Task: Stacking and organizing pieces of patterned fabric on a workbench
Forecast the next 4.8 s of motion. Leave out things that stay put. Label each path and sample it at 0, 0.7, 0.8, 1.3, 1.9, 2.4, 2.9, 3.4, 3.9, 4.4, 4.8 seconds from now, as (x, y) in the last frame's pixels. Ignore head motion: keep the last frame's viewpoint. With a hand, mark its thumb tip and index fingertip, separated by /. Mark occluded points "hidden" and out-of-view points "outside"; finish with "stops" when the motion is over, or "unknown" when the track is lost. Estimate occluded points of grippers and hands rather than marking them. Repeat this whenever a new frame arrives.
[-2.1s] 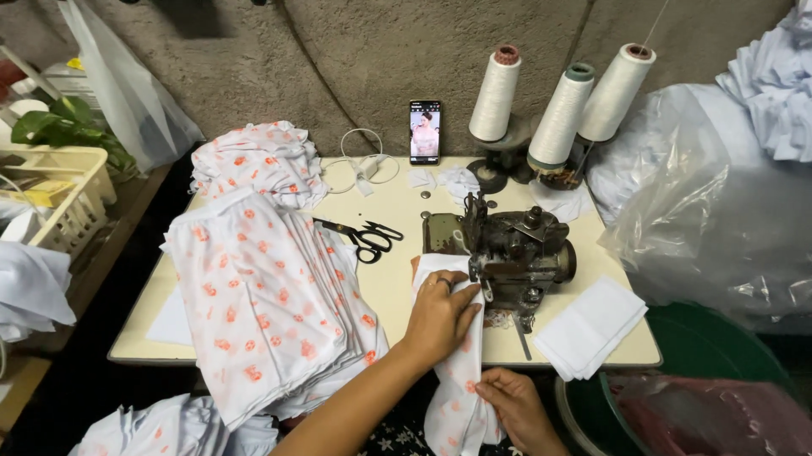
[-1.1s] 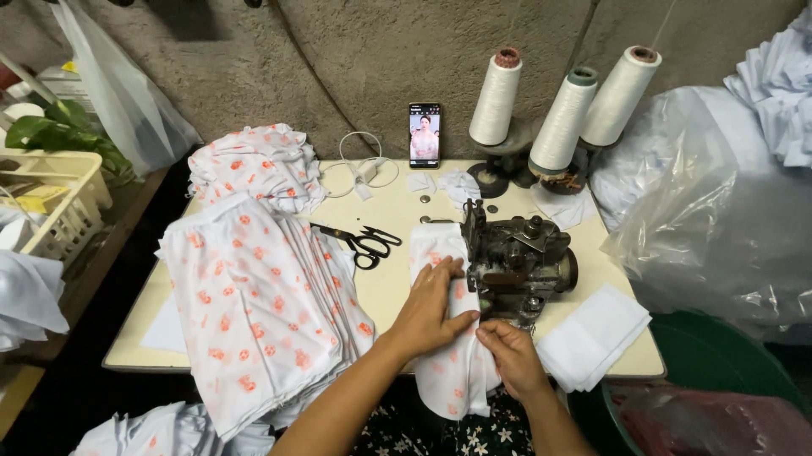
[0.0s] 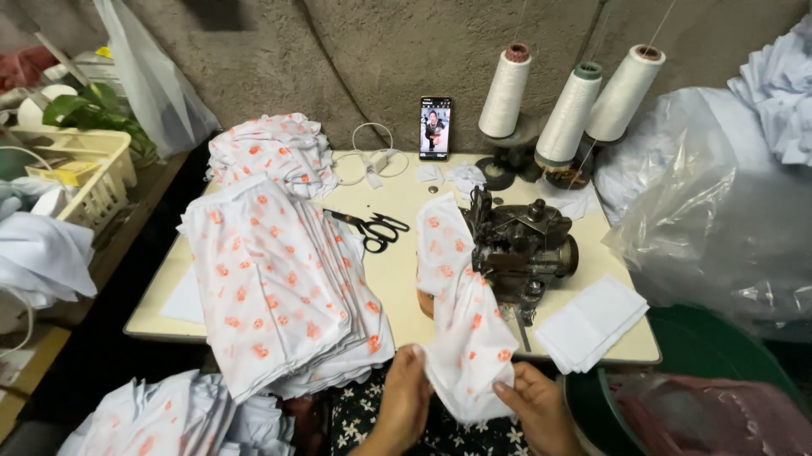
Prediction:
white baby pants with orange print: (462, 310) (473, 314) (469, 318) (461, 311) (470, 299) (447, 297) (447, 300) (472, 329) (458, 313) (456, 286) (444, 252)
left hand: (425, 349)/(431, 347) (475, 365)/(471, 363) (498, 383)/(496, 378) (515, 411)/(517, 400) (490, 342)/(518, 350) (404, 248)/(394, 245) (425, 301)/(418, 290) (480, 290)/(481, 273) stops
right hand: (495, 385)/(496, 377) (547, 374)/(556, 367) (530, 382)/(536, 376) (524, 403)/(518, 395) (547, 384)/(562, 379) (492, 404)/(494, 406) (491, 403)/(485, 395) (521, 417)/(523, 413) (479, 389)/(474, 382) (467, 356)/(464, 352) (475, 336)/(478, 323)

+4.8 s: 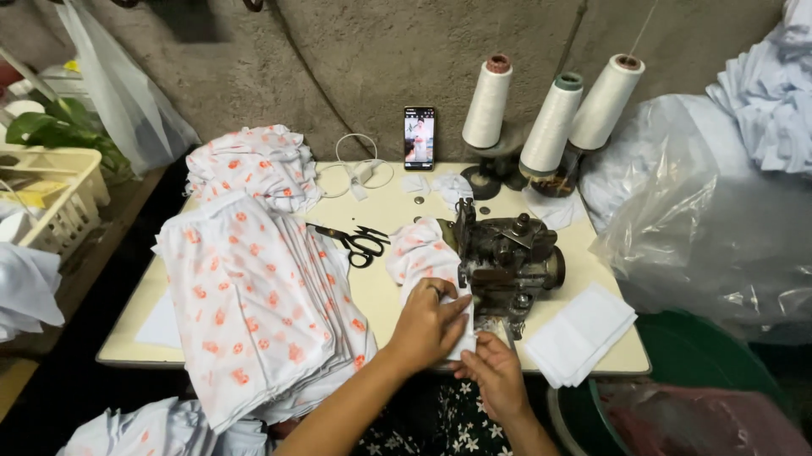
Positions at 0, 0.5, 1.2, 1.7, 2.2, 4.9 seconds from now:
white baby pants with orange print: (428, 269) (432, 283) (425, 257) (407, 315) (450, 351) outside
left hand: (463, 312)/(470, 291) (446, 247)/(449, 236) (411, 215)/(409, 214) (384, 301)/(379, 292) (457, 391)/(444, 385) outside
right hand: (462, 354)/(465, 339) (458, 322)/(460, 312) (454, 310)/(455, 292) (460, 328)/(454, 323) (512, 310)/(500, 309) (386, 382)/(374, 367)

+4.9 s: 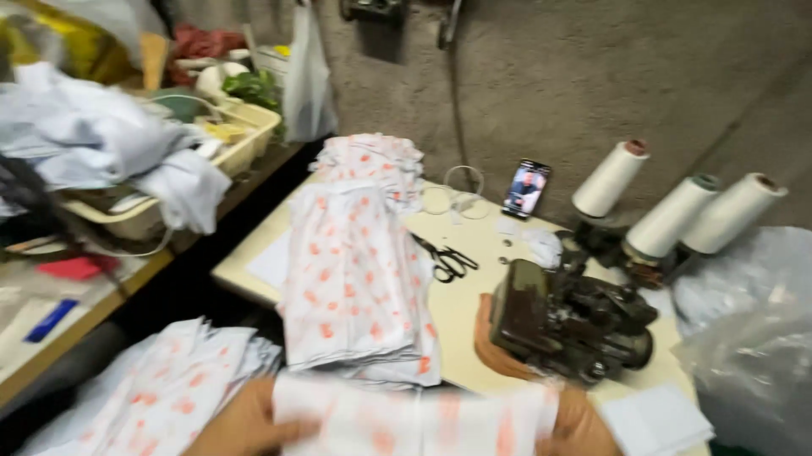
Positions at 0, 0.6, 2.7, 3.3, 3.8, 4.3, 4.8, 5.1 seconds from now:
white baby pants with orange print: (412, 421) (338, 213) (380, 275) stops
white baby pants with orange print: hidden hidden (516, 188) (520, 435) outside outside (505, 454) (503, 397)
left hand: (322, 427)/(341, 419) (263, 214)/(260, 225) (526, 120)/(545, 112) (502, 354)/(514, 328) (510, 439)/(487, 423) (578, 403)/(601, 389) (605, 406)/(587, 386) (540, 314)/(542, 307)
right hand: (498, 382)/(482, 367) (418, 234)/(433, 244) (495, 337)/(524, 304) (604, 417)/(604, 397) (696, 433)/(703, 432) (600, 386)/(607, 376) (523, 419)/(552, 400) (532, 425)/(535, 415)

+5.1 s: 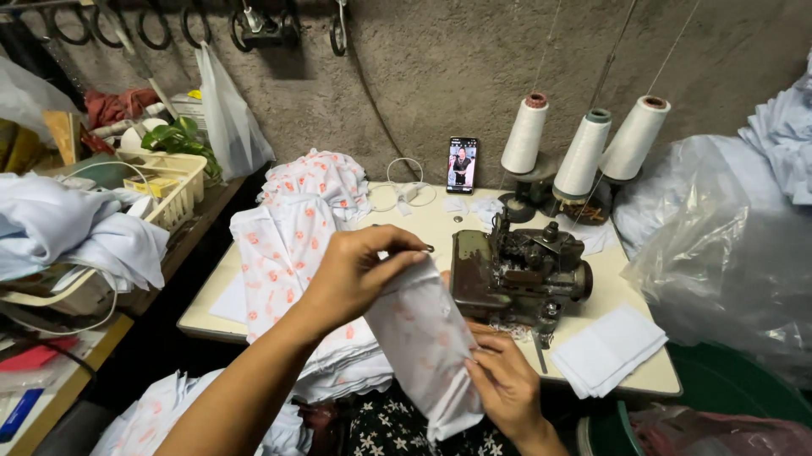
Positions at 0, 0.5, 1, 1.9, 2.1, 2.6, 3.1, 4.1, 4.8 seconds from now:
white baby pants with orange print: (425, 342) (428, 337) (436, 351) (476, 381) (480, 379) (479, 378) (475, 365) (474, 338) (476, 315)
left hand: (423, 260)/(425, 254) (407, 262)/(409, 258) (459, 260)/(456, 254) (507, 329)/(499, 289) (496, 311)/(498, 285) (495, 307)/(500, 285) (499, 305)/(500, 290) (502, 304)/(501, 286) (500, 289)/(481, 250)
right hand: (468, 362)/(470, 353) (474, 355)/(474, 347) (471, 382)/(469, 362) (502, 415)/(499, 414) (505, 414)/(504, 412) (506, 413)/(504, 408) (495, 398)/(492, 398) (497, 340)/(494, 340) (496, 359)/(496, 351)

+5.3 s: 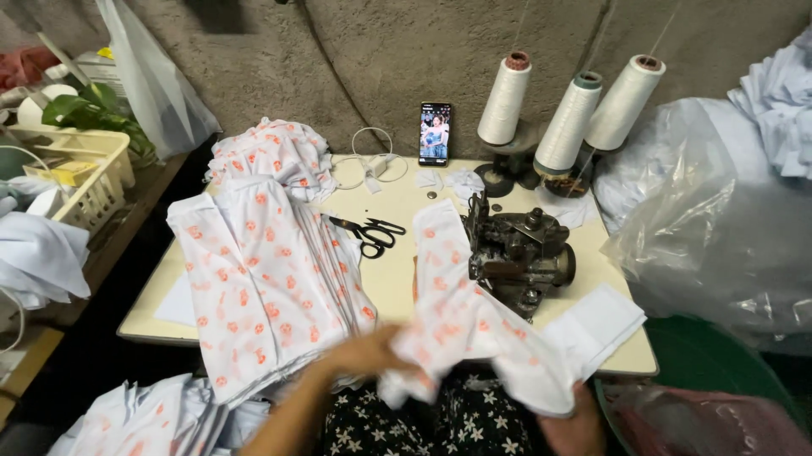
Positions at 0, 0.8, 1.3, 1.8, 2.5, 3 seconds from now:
white baby pants with orange print: (467, 317) (445, 299) (458, 308) stops
left hand: (413, 365)/(423, 343) (449, 384)/(450, 382) (509, 423)/(512, 413) (499, 424)/(503, 419) (500, 431)/(503, 425) (510, 438)/(512, 427)
right hand: (580, 381)/(564, 361) (473, 372)/(467, 370) (519, 413)/(519, 396) (524, 385)/(502, 375) (508, 416)/(506, 401) (518, 422)/(499, 408)

